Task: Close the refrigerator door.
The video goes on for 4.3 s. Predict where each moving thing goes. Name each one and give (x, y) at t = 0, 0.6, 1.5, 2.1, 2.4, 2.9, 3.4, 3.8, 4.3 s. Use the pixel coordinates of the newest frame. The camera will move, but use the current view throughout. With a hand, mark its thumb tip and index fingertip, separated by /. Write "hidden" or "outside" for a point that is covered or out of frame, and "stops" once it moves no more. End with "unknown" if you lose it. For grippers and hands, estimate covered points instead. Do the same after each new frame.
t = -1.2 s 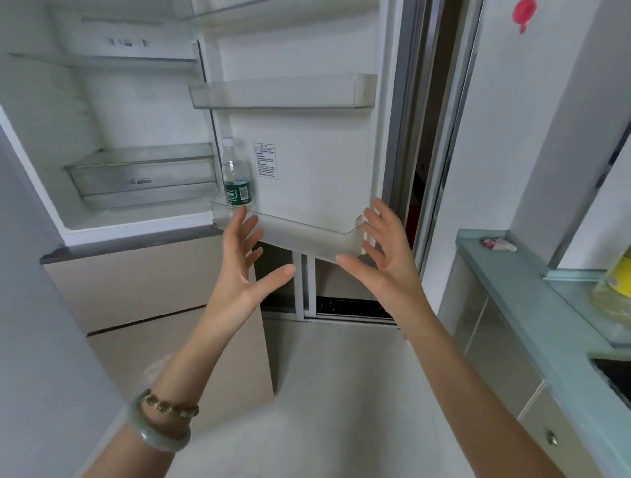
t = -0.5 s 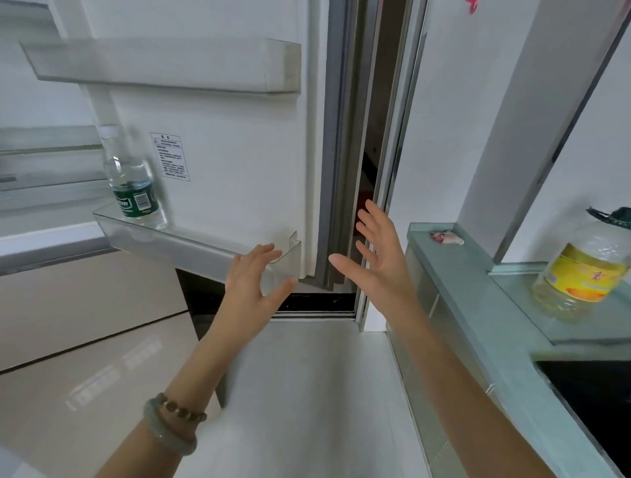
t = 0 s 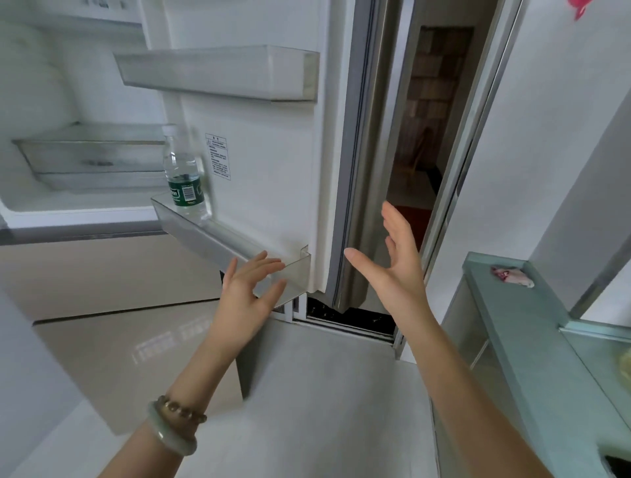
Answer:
upper refrigerator door: (271, 153) (253, 159) outside outside outside outside outside (14, 89) (4, 95)
left hand: (281, 278)/(284, 263) (201, 311)/(176, 271) outside outside outside outside outside outside outside
right hand: (346, 250)/(382, 201) (271, 249)/(312, 194) outside outside outside outside outside (9, 172)/outside (8, 175)/outside

